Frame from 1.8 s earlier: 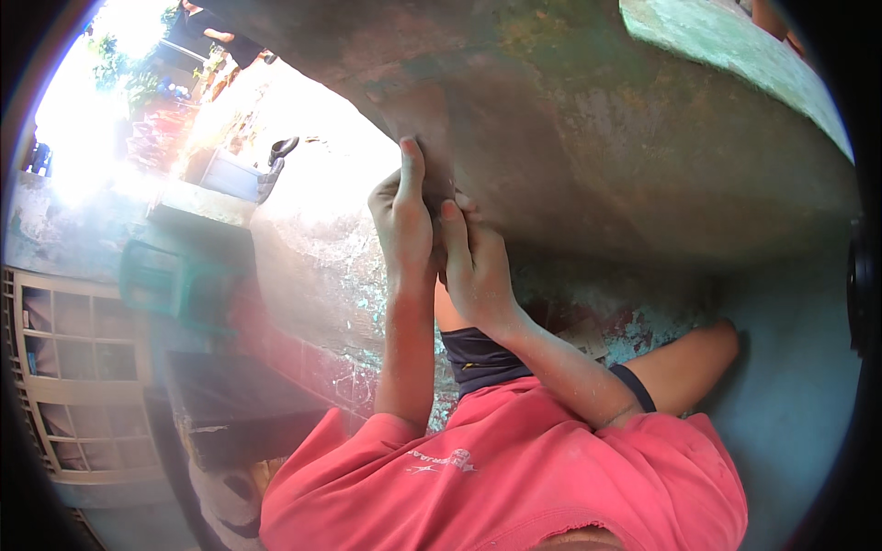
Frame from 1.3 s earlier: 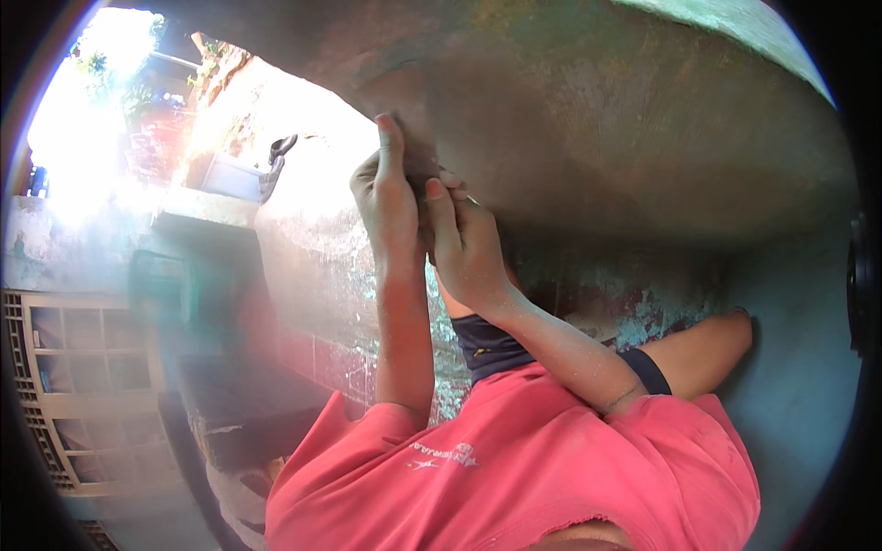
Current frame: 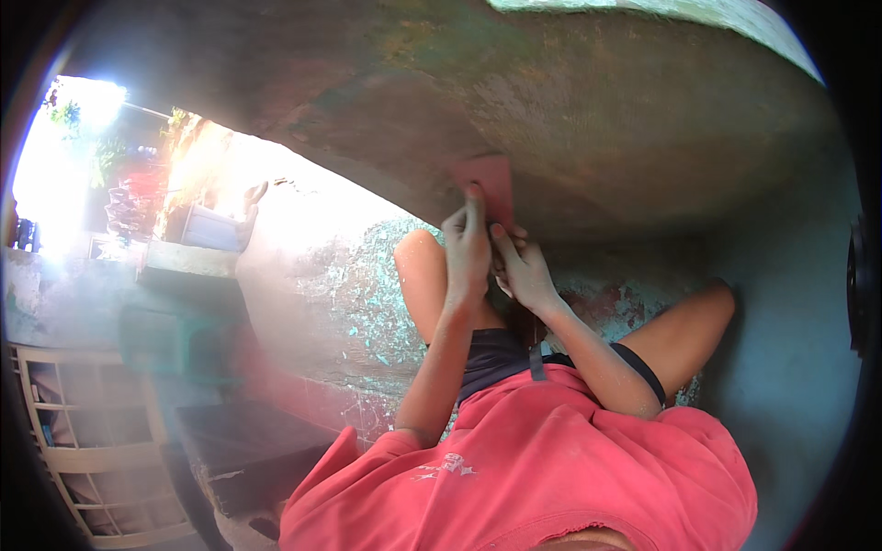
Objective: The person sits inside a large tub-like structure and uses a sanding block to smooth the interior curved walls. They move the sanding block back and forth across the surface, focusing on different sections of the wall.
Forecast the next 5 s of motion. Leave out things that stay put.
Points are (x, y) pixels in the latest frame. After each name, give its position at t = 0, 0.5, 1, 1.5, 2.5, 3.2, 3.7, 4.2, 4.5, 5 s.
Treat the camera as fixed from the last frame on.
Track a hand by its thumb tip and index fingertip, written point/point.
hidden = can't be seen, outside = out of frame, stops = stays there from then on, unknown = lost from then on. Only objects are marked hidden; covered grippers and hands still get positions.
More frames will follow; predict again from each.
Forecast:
wide metal paint scraper: (493, 197) (514, 182) (551, 175) (542, 154) (550, 160) (532, 121) (518, 116) (547, 146) (559, 120) (564, 158)
left hand: (467, 186)/(499, 218) (490, 164)/(524, 197) (517, 152)/(561, 191) (504, 131)/(554, 173) (508, 130)/(558, 177) (480, 91)/(547, 141) (471, 89)/(526, 147) (502, 106)/(555, 156) (509, 91)/(567, 141) (523, 123)/(564, 166)
right hand: (498, 222)/(496, 257) (515, 211)/(513, 256) (548, 218)/(536, 255) (546, 202)/(537, 246) (549, 207)/(540, 246) (535, 178)/(526, 227) (522, 171)/(516, 223) (544, 188)/(539, 243) (555, 180)/(545, 232) (560, 194)/(548, 237)

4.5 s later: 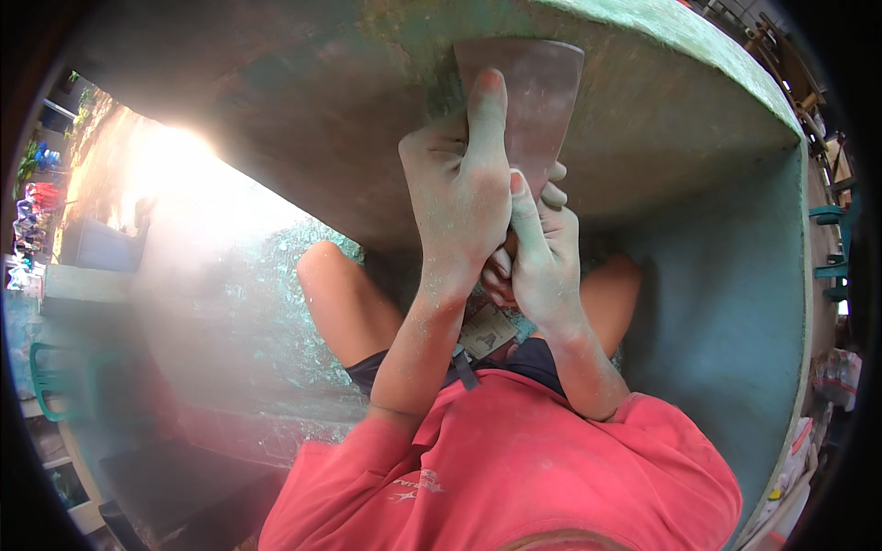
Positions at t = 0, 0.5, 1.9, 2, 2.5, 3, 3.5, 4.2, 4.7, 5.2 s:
wide metal paint scraper: (531, 121) (525, 162) (527, 118) (521, 155) (511, 150) (518, 139) (533, 141) (544, 166) (545, 176) (540, 169)
left hand: (487, 82)/(533, 145) (488, 120)/(521, 171) (487, 76)/(521, 127) (485, 115)/(514, 157) (474, 118)/(505, 173) (474, 109)/(506, 165) (497, 114)/(525, 162) (513, 126)/(532, 175) stops
right hand: (514, 185)/(499, 242) (516, 200)/(499, 247) (514, 165)/(502, 232) (509, 186)/(500, 239) (498, 183)/(475, 210) (513, 186)/(483, 187) (515, 172)/(489, 200) (529, 198)/(506, 231) (529, 204)/(509, 203) (529, 202)/(502, 217)

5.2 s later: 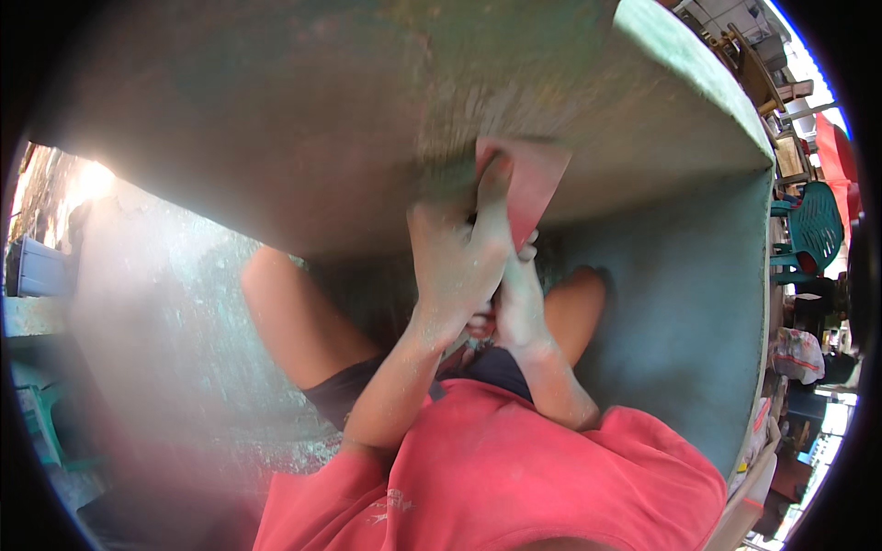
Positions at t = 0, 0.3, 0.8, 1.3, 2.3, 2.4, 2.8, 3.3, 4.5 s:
wide metal paint scraper: (525, 193) (524, 194) (518, 192) (536, 195) (531, 195) (548, 170) (555, 153) (553, 150) (521, 191)
left hand: (509, 152)/(517, 200) (509, 156)/(516, 210) (496, 162)/(506, 210) (519, 160)/(519, 222) (506, 151)/(516, 208) (515, 128)/(521, 194) (518, 117)/(523, 158) (516, 100)/(517, 184) (495, 130)/(488, 219)
right hand: (506, 225)/(474, 240) (504, 230)/(475, 242) (493, 224)/(480, 280) (512, 229)/(487, 264) (514, 217)/(492, 259) (522, 202)/(499, 259) (524, 191)/(500, 247) (526, 188)/(494, 236) (496, 211)/(488, 274)

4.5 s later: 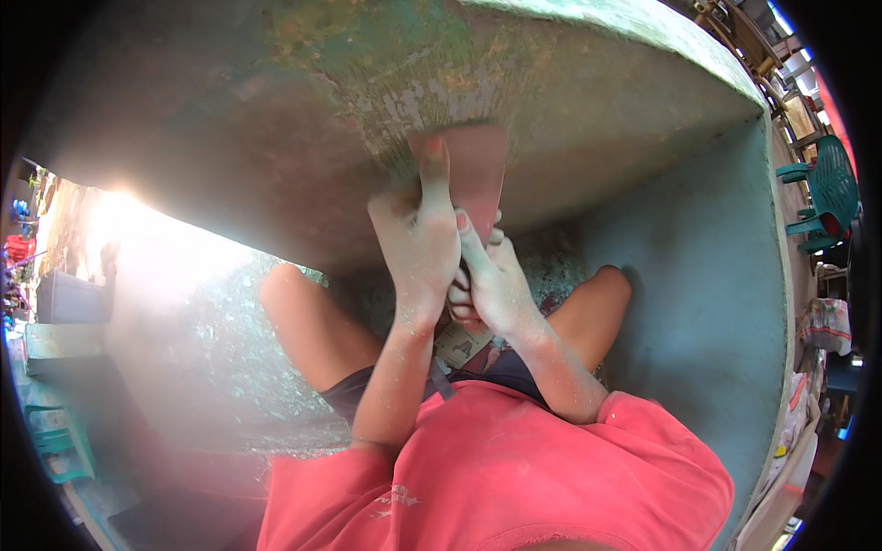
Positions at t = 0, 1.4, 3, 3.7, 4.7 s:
wide metal paint scraper: (473, 179) (494, 261) (426, 180) (414, 180) (387, 152)
left hand: (427, 129)/(445, 210) (458, 227)/(463, 224) (368, 209)/(453, 188) (362, 216)/(446, 206) (328, 200)/(427, 174)
right hand: (456, 202)/(460, 262) (520, 278)/(483, 285) (443, 258)/(435, 195) (435, 270)/(424, 204) (419, 256)/(396, 185)

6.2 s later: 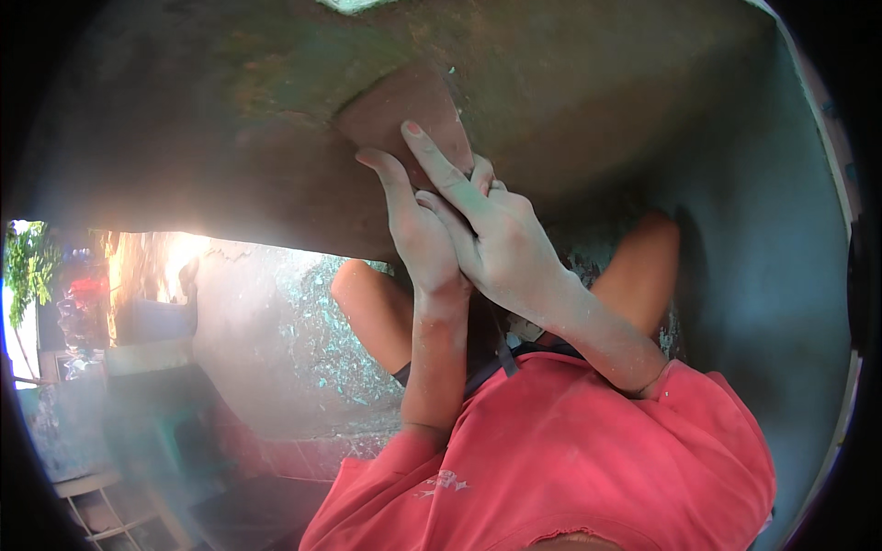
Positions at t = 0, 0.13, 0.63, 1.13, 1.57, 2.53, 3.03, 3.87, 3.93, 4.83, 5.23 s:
wide metal paint scraper: (411, 127) (416, 134) (390, 97) (421, 123) (432, 130) (436, 161) (448, 148) (418, 130) (429, 141) (430, 137) (423, 101)
left hand: (376, 170)/(449, 146) (367, 166)/(445, 142) (322, 144)/(430, 107) (356, 152)/(451, 121) (365, 148)/(459, 109) (381, 170)/(479, 154) (379, 153)/(492, 156) (339, 147)/(475, 133) (350, 154)/(479, 142) (349, 147)/(484, 141) (331, 111)/(472, 92)
right hand: (440, 214)/(421, 140) (440, 216)/(424, 144) (422, 199)/(397, 111) (443, 207)/(424, 127) (445, 214)/(430, 139) (466, 240)/(467, 176) (473, 228)/(473, 165) (473, 227)/(461, 157) (475, 231)/(465, 161) (468, 232)/(466, 155) (473, 207)/(464, 118)

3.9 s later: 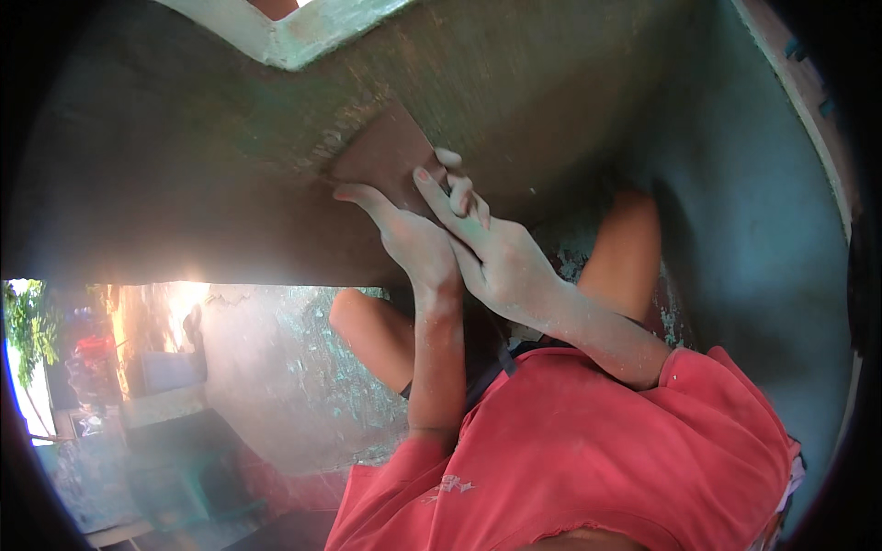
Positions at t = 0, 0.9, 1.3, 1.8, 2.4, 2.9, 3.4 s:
wide metal paint scraper: (395, 165) (394, 162) (380, 130) (358, 116) (370, 146) (376, 143) (362, 111)
left hand: (323, 190)/(443, 158) (320, 184)/(446, 157) (297, 154)/(425, 113) (277, 158)/(421, 112) (292, 172)/(420, 141) (296, 165)/(430, 138) (279, 139)/(425, 106)
right hand: (454, 244)/(432, 179) (446, 246)/(431, 174) (445, 222)/(420, 140) (434, 221)/(404, 143) (428, 242)/(407, 162) (436, 238)/(413, 160) (426, 216)/(406, 124)

